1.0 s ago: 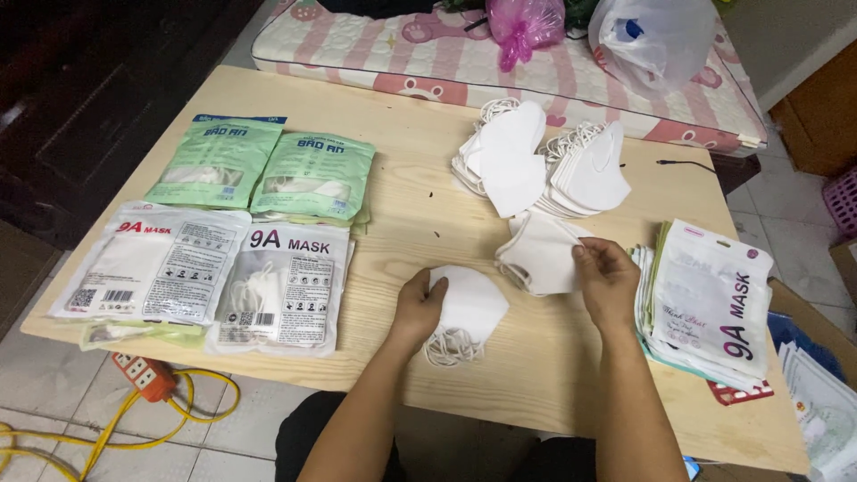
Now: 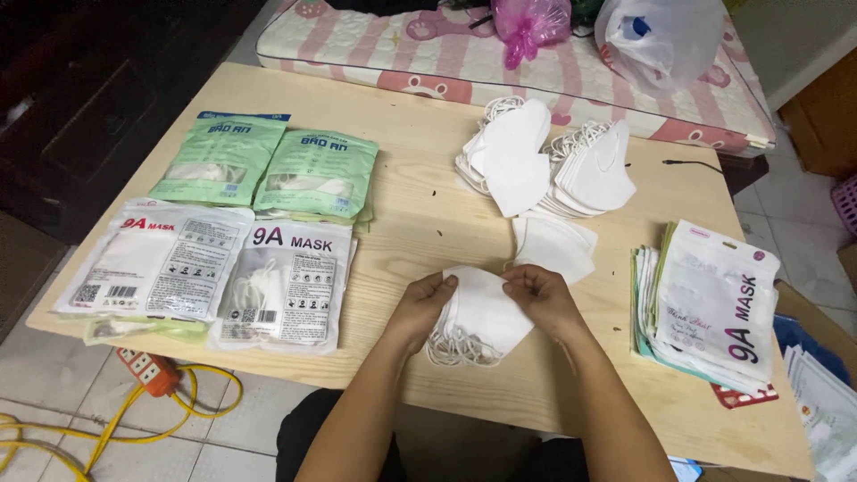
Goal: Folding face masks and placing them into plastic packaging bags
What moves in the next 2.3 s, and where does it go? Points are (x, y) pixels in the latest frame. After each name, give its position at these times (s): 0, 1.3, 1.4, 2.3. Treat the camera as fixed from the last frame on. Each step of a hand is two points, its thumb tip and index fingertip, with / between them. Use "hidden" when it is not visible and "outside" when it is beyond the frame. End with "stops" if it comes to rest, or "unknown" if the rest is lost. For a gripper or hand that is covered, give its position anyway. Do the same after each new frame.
left hand: (457, 276)/(467, 274) (478, 291)/(477, 279) (470, 287)/(471, 281) (449, 281)/(455, 271)
right hand: (505, 289)/(501, 277) (501, 288)/(498, 280) (502, 289)/(500, 280) (571, 258)/(572, 249)

